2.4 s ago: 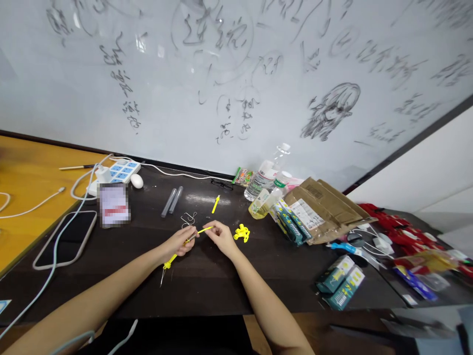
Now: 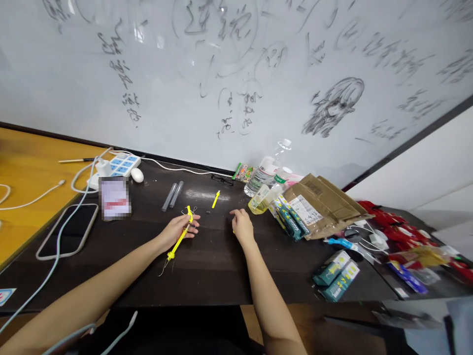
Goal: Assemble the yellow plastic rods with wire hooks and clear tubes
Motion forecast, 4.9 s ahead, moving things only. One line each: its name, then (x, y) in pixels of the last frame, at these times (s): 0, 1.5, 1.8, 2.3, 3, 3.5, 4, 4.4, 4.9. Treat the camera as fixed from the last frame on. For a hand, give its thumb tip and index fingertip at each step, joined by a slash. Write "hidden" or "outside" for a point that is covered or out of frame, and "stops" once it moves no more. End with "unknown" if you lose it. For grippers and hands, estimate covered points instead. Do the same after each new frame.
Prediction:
clear plastic tube: (177, 193) (177, 193) (177, 193) (177, 193) (177, 193) (177, 193) (177, 193) (186, 189) (215, 200)
left hand: (192, 216)/(198, 218) (199, 227)/(202, 228) (199, 227)/(202, 228) (200, 229)/(201, 229) (200, 230)/(201, 232) (198, 221)/(198, 223) (193, 218)/(197, 218) (188, 212)/(192, 217) (194, 218)/(193, 226)
right hand: (237, 217)/(231, 214) (220, 221)/(220, 220) (232, 234)/(229, 231) (212, 222)/(215, 220) (206, 224)/(207, 223) (228, 227)/(227, 226) (180, 198)/(182, 195) (187, 193)/(190, 194) (210, 203)/(212, 198)

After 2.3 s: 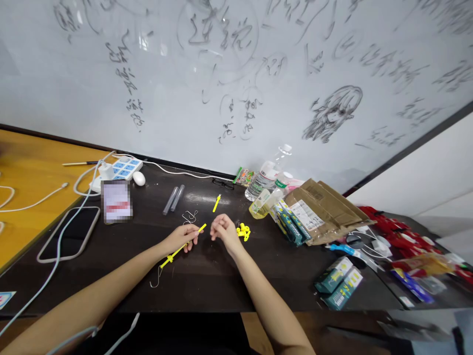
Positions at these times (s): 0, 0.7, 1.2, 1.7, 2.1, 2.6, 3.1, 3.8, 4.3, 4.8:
yellow plastic rod with wire hook: (183, 247) (182, 247) (182, 245) (180, 241) (178, 237) (182, 244) (178, 243) (179, 242) (179, 239) (181, 235)
clear plastic tube: (177, 197) (177, 197) (177, 197) (177, 197) (187, 193) (217, 204) (207, 207) (207, 206) (201, 210) (206, 215)
left hand: (201, 233)/(202, 233) (201, 234)/(202, 237) (199, 225)/(199, 227) (194, 223)/(198, 222) (190, 216)/(193, 221) (195, 223)/(194, 230) (188, 216)/(195, 219) (186, 216)/(192, 212) (187, 219)/(192, 213) (179, 214)/(186, 211)
right hand: (213, 226)/(216, 224) (207, 228)/(208, 228) (229, 231)/(227, 231) (181, 202)/(183, 199) (189, 197)/(191, 198) (211, 207)/(213, 202) (196, 220)/(198, 214) (197, 219)/(197, 219) (190, 223)/(186, 223) (178, 240)/(185, 230)

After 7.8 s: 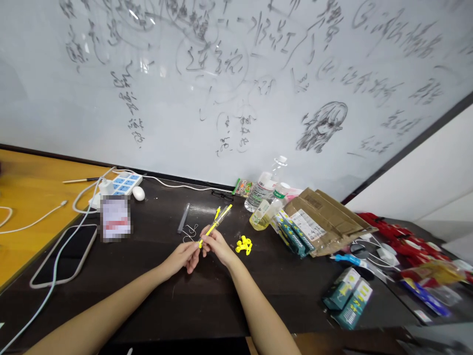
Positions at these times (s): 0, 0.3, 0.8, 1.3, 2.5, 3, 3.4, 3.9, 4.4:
yellow plastic rod with wire hook: (214, 227) (213, 226) (211, 226) (210, 225) (203, 226) (208, 230) (210, 236) stops
clear plastic tube: (214, 226) (214, 225) (211, 225) (211, 224) (203, 224) (208, 230) (210, 236) stops
left hand: (200, 242)/(199, 256) (199, 241)/(201, 255) (201, 246)/(201, 255) (199, 245)/(195, 254) (194, 236)/(198, 254) (196, 242)/(188, 251) stops
right hand: (202, 237)/(203, 236) (201, 237)/(203, 237) (200, 236)/(203, 237) (199, 234)/(203, 236) (196, 237)/(199, 240) (226, 239)/(227, 237) (233, 244)/(232, 243) (245, 228)/(248, 229) (242, 228)/(245, 231)

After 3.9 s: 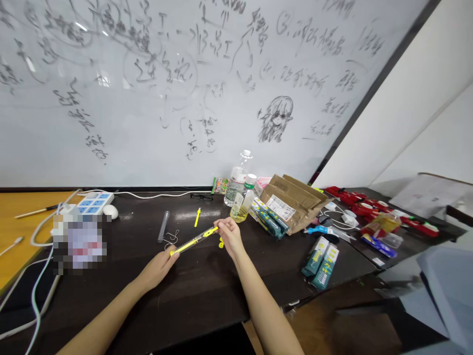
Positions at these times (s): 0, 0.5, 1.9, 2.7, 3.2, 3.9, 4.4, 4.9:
yellow plastic rod with wire hook: (193, 243) (191, 241) (181, 240) (181, 239) (182, 237) (177, 229) (181, 231) (183, 237)
clear plastic tube: (193, 243) (191, 241) (181, 240) (181, 239) (182, 237) (177, 229) (179, 232) (181, 237)
yellow plastic sleeve cap: hidden hidden hidden hidden hidden (227, 240) (222, 224) (214, 229)
left hand: (178, 253)/(173, 262) (177, 252)/(173, 261) (168, 244)/(161, 255) (167, 241)/(161, 251) (168, 240)/(162, 251) (160, 235)/(156, 251) (162, 236)/(158, 251) (167, 238)/(161, 252)
right hand: (220, 224)/(224, 225) (217, 225)/(222, 227) (207, 232)/(208, 234) (207, 232)/(209, 233) (209, 229)/(209, 230) (230, 245)/(226, 240) (221, 230)/(222, 225) (214, 233)/(213, 226)

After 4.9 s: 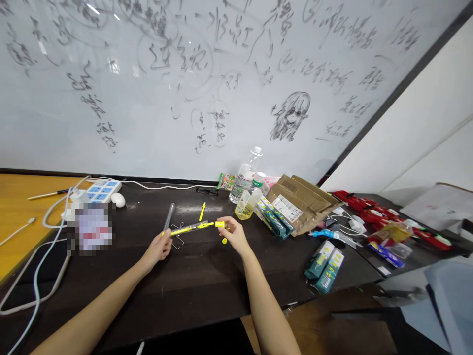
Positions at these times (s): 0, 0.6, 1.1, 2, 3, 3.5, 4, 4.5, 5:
yellow plastic sleeve cap: (220, 224) (210, 229) (206, 229) (207, 229) (207, 230) (207, 225) (204, 222) (204, 224) (206, 228)
small yellow end cap: hidden hidden hidden hidden hidden hidden (226, 234) (227, 229) (216, 226)
right hand: (219, 228)/(218, 221) (213, 232)/(210, 224) (213, 230)/(212, 222) (214, 226)/(214, 223) (213, 226)/(212, 224) (230, 217)/(223, 218) (231, 230)/(229, 229) (224, 228)/(225, 228) (216, 228)/(216, 225)

